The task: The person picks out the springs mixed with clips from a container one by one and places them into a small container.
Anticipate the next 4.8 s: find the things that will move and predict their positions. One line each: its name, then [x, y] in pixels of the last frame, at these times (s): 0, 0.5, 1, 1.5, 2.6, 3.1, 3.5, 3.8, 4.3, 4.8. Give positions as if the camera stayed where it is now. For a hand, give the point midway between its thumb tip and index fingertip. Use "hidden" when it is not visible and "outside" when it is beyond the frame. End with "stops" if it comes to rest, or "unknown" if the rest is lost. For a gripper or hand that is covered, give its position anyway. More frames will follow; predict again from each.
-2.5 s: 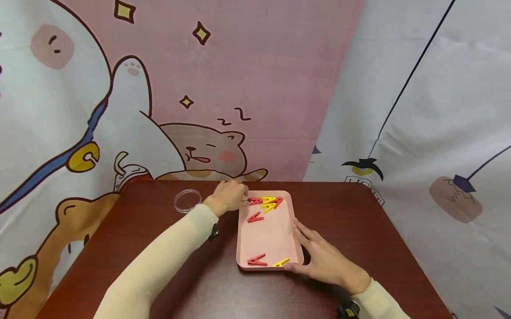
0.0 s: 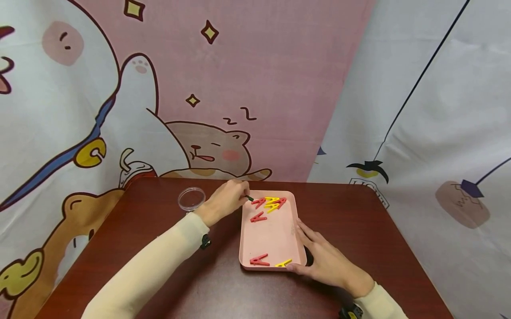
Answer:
small dark green spring: [250, 198] [238, 196] [225, 193] [209, 190] [195, 197] [196, 199] hidden hidden hidden hidden
left hand: [253, 198] [241, 198] [228, 193] [211, 191] [196, 198] [196, 198] [197, 196] [199, 194] [200, 195] [205, 197]

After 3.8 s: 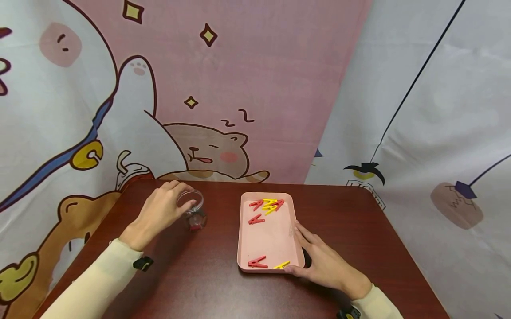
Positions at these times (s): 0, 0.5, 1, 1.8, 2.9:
left hand: [197, 196] [198, 197] [203, 199] [215, 208] [235, 222]

